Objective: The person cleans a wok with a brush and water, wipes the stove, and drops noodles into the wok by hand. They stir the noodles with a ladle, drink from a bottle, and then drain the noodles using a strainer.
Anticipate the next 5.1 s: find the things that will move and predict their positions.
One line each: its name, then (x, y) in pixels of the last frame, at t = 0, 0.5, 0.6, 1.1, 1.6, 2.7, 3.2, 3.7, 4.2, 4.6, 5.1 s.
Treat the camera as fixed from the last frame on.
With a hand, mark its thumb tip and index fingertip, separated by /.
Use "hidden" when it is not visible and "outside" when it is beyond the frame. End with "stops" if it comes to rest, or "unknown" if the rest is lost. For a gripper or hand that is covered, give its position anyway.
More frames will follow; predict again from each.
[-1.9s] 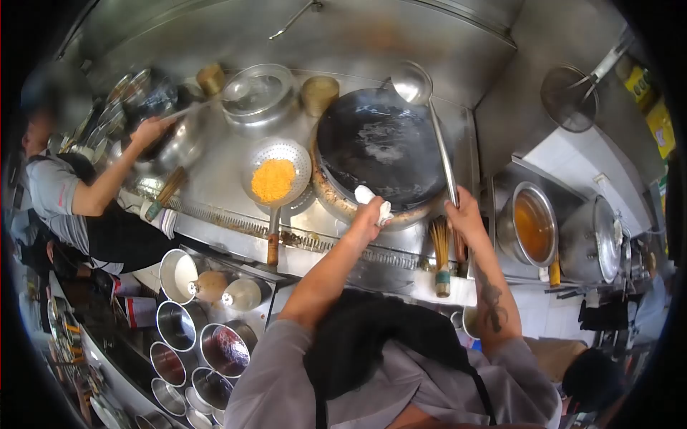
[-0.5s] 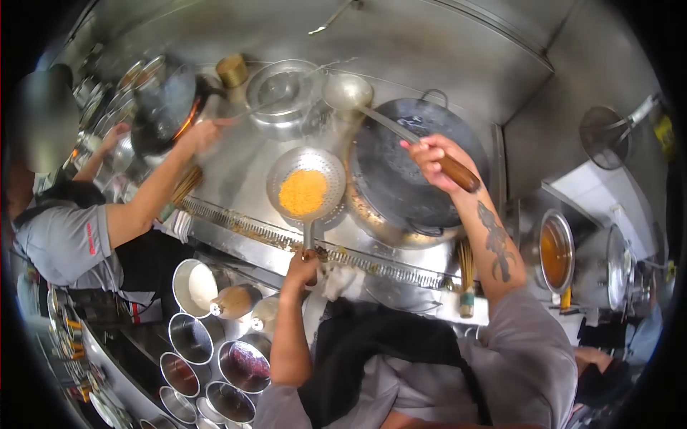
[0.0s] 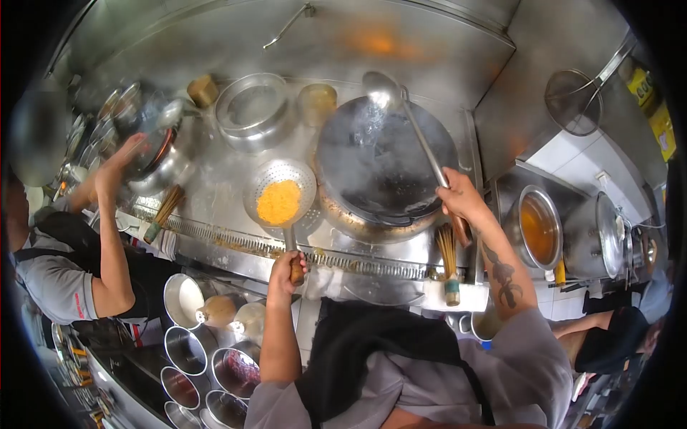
long steel ladle with wooden handle: (414, 127) (286, 87) (273, 95) (255, 120) (282, 145) (304, 138) (315, 145) (301, 137) (262, 110) (253, 119) (292, 165)
perforated steel strainer with wooden handle: (282, 204) (274, 203) (272, 204) (272, 203) (264, 180) (260, 184) (267, 187) (265, 196) (269, 205) (269, 203) (262, 194)
heap of yellow corn kernels: (278, 202) (267, 202) (266, 202) (265, 202) (257, 182) (256, 176) (260, 181) (262, 192) (263, 200) (264, 197) (258, 190)
left hand: (295, 252)/(299, 254) (295, 257)/(296, 256) (293, 257)/(295, 256) (299, 247)/(301, 247) (291, 227)/(290, 228) (290, 231)/(288, 231) (294, 231)/(294, 233) (292, 239)/(291, 240) (299, 248)/(300, 249) (299, 244)/(299, 245) (290, 236)/(287, 235)
right hand: (437, 193)/(433, 185) (304, 114)/(307, 119) (281, 116)/(286, 120) (265, 109)/(264, 112) (308, 151)/(301, 154) (356, 218)/(343, 197) (365, 199)/(350, 187) (334, 163)/(328, 162) (268, 129)/(272, 130) (269, 113)/(266, 116) (322, 175)/(315, 178)

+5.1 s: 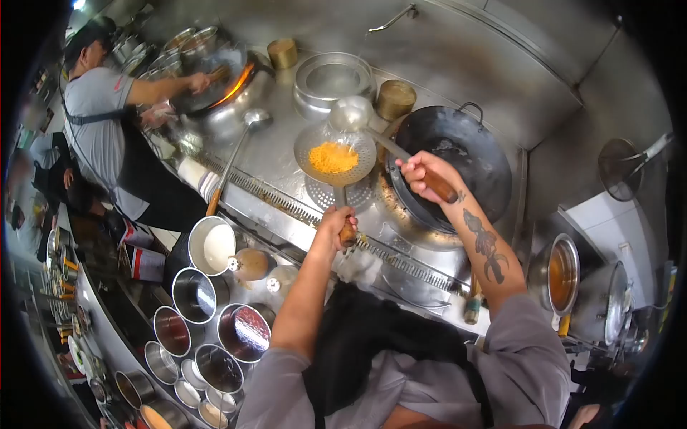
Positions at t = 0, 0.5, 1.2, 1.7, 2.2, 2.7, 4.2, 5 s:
long steel ladle with wooden handle: (386, 143) (422, 141) (443, 132) (434, 154) (448, 172) (426, 216) (439, 211) (463, 199)
perforated steel strainer with wooden handle: (336, 163) (373, 187) (398, 188) (398, 203) (397, 223) (387, 188) (426, 101) (399, 162)
heap of yellow corn kernels: (333, 158) (345, 162) (350, 140) (340, 135) (341, 156) (339, 145) (402, 155) (424, 133)
left hand: (352, 210)/(348, 209) (360, 216)/(357, 219) (368, 226)/(364, 223) (357, 237)/(352, 229) (350, 228)/(349, 229) (347, 213)/(340, 208) (331, 190)/(321, 153) (343, 214)/(337, 203)
right hand: (412, 161)/(403, 162) (444, 213)/(435, 195) (469, 207)/(454, 188) (456, 224)/(442, 208) (450, 238)/(448, 231) (450, 246)/(436, 242) (471, 245)/(453, 241) (503, 246)/(480, 240)

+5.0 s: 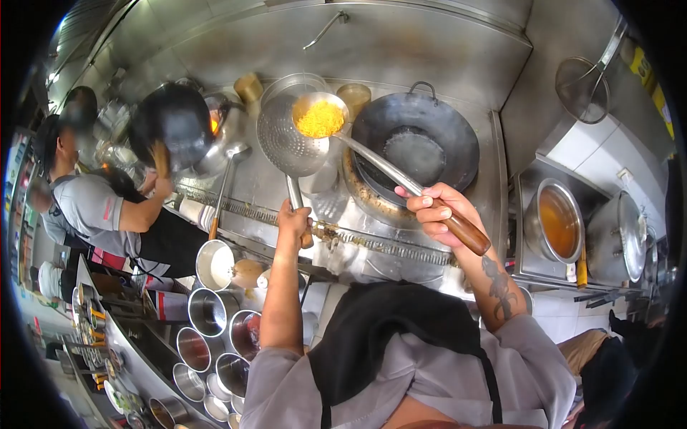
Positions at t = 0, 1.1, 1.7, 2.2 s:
long steel ladle with wooden handle: (374, 160) (387, 173) (366, 205) (289, 351)
perforated steel strainer with wooden handle: (293, 145) (270, 154) (284, 225) (337, 321)
heap of yellow corn kernels: (319, 118) (343, 135) (297, 178) (214, 378)
left hand: (308, 209)/(302, 201) (301, 200)/(296, 199) (331, 246)/(327, 243) (361, 382)/(352, 376)
right hand: (432, 191)/(405, 192) (432, 208)/(411, 206) (443, 227)/(413, 231) (389, 310)/(360, 336)

